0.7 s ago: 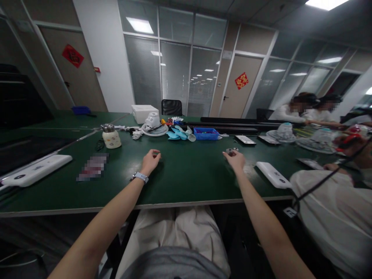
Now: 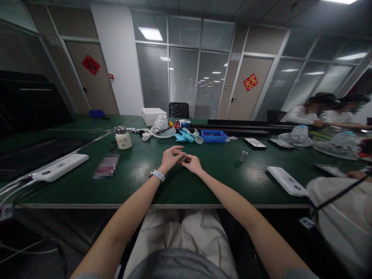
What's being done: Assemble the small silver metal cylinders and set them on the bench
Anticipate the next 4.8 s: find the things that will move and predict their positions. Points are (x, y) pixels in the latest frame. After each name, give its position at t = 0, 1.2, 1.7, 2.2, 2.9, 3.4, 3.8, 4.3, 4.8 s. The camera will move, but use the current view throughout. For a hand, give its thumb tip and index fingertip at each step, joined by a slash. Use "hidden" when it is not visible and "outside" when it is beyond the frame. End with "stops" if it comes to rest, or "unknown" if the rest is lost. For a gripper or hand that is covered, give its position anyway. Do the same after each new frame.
small silver metal cylinder: (186, 159) (194, 159) (251, 159) (250, 164) stops
small silver metal cylinder: (244, 156) (244, 156) (244, 156) (244, 156) (244, 156) (244, 156) (244, 156) (240, 153) (186, 157)
tiny dark screw: hidden (169, 163) (169, 163) (169, 163) (182, 156) (252, 158) hidden hidden hidden
left hand: (185, 153)/(183, 148) (168, 156)/(166, 153) (167, 155)/(165, 154) (161, 152)/(163, 154) (161, 153)/(163, 155) (161, 153)/(162, 154) (161, 153)/(162, 154) (162, 154)/(163, 154) (186, 157)/(183, 152)
right hand: (178, 163)/(180, 159) (192, 154)/(190, 154) (243, 155)/(252, 155) (227, 152)/(233, 148) (183, 156)/(184, 156) (253, 157)/(254, 158) (250, 156)/(256, 154) (234, 153)/(239, 151) (181, 164)/(181, 160)

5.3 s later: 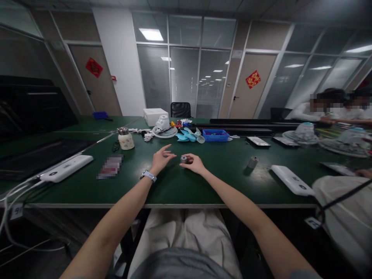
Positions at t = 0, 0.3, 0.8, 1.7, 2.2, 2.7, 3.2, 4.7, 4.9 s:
small silver metal cylinder: (253, 163) (253, 163) (253, 163) (253, 163) (253, 163) hidden hidden (183, 168) (181, 165)
small silver metal cylinder: (184, 160) (184, 161) (199, 159) (245, 155) (248, 157) stops
left hand: (177, 155)/(172, 145) (175, 163)/(173, 154) (168, 154)/(166, 153) (168, 154)/(167, 154) (161, 151)/(165, 155) (162, 152)/(165, 157) (162, 152)/(166, 158) (180, 152)/(185, 155) (173, 149)/(180, 155)
right hand: (180, 166)/(182, 157) (179, 167)/(183, 158) (199, 159)/(196, 158) (240, 151)/(242, 149) (169, 166)/(172, 162) (237, 141)/(237, 142) (251, 149)/(251, 151) (180, 172)/(178, 164) (178, 169)/(179, 164)

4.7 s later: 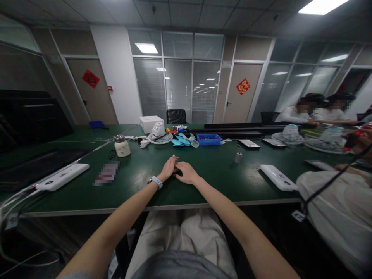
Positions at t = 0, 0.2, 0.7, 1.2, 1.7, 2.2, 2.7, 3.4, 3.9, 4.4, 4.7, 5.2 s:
small silver metal cylinder: (177, 170) (175, 168) (186, 163) (186, 163) (229, 158) (234, 160) (240, 162) stops
small silver metal cylinder: (238, 157) (238, 157) (238, 157) (238, 157) (238, 157) (238, 157) (238, 157) (238, 157) (238, 157) (238, 156) (234, 155) (181, 158)
tiny dark screw: hidden hidden hidden hidden (171, 167) (171, 167) (168, 167) (242, 155) (242, 156) hidden hidden hidden
left hand: (175, 156)/(179, 159) (167, 153)/(174, 159) (173, 177)/(174, 166) (173, 166)/(170, 158) (158, 164)/(161, 164) (158, 164)/(162, 165) (159, 164)/(162, 165) (159, 164)/(163, 165) (160, 165)/(163, 166) (159, 164)/(163, 166) (160, 164)/(163, 166) (168, 160)/(171, 161)
right hand: (175, 175)/(173, 167) (173, 172)/(174, 167) (182, 163)/(186, 160) (181, 167)/(185, 161) (224, 157)/(230, 154) (230, 157)/(244, 151) (167, 168)/(170, 166) (243, 155)/(245, 155) (241, 155)/(244, 156) (235, 156)/(242, 153) (230, 153)/(235, 154) (176, 162)/(180, 159)

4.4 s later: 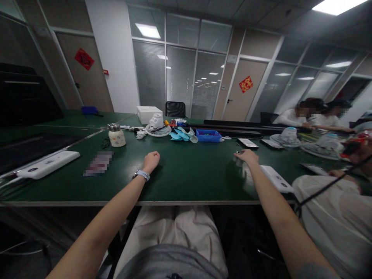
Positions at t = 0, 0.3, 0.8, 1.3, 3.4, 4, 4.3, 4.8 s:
small silver metal cylinder: (238, 155) (234, 154) (180, 154) (179, 156) (232, 153) stops
tiny dark screw: hidden hidden hidden hidden (165, 158) (164, 158) (170, 153) (236, 150)
left hand: (156, 158)/(160, 160) (157, 158)/(160, 160) (166, 154)/(169, 155) (179, 149)/(175, 146) (154, 154)/(158, 156) stops
right hand: (234, 154)/(241, 153) (230, 152)/(234, 153) (174, 156)/(178, 154) (175, 160)/(176, 154) (226, 150)/(231, 145) (163, 159)/(166, 158) (171, 153)/(172, 153) (237, 150)/(238, 151)

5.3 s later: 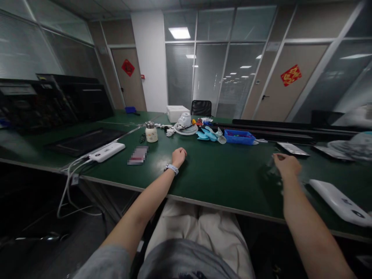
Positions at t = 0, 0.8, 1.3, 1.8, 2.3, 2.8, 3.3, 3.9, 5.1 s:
small silver metal cylinder: (282, 169) (283, 170) (220, 156) (210, 157) (209, 157) (210, 158) (211, 159) (255, 163) (283, 169)
tiny dark screw: hidden hidden hidden hidden hidden hidden (192, 157) (192, 157) (201, 153)
left hand: (182, 152)/(186, 155) (183, 152)/(186, 155) (204, 152)/(205, 150) (207, 152)/(205, 146) (198, 150)/(195, 143) (194, 157)/(191, 150) (186, 153)/(186, 152) (184, 152)/(184, 150) (181, 151)/(182, 151)
right hand: (274, 155)/(275, 155) (274, 169)/(286, 167) (213, 157)/(216, 153) (201, 159)/(204, 154) (203, 160)/(207, 156) (205, 161)/(208, 156) (204, 161)/(208, 157) (248, 161)/(252, 158) (204, 153)/(204, 154)

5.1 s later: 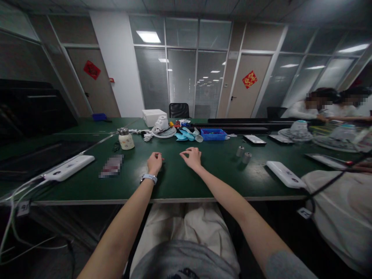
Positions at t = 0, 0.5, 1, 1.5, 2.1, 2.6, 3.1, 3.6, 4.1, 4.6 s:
small silver metal cylinder: (240, 152) (240, 152) (240, 152) (240, 151) (230, 144) (188, 153) (185, 156) (185, 156) (183, 157) (188, 158)
left hand: (160, 154)/(162, 154) (161, 154)/(162, 154) (161, 154)/(162, 154) (162, 155)/(163, 154) (163, 154)/(164, 155) (168, 153)/(169, 153) (184, 152)/(184, 151) (183, 150)/(182, 152) (176, 153)/(174, 155) (175, 159)/(173, 160)
right hand: (182, 153)/(183, 154) (249, 152)/(249, 152) (250, 153)/(250, 153) (238, 150)/(245, 150) (226, 146)/(228, 145) (183, 155)/(186, 151) (179, 161)/(182, 155) (179, 161)/(181, 156) (181, 162)/(182, 157) (186, 162)/(189, 157)

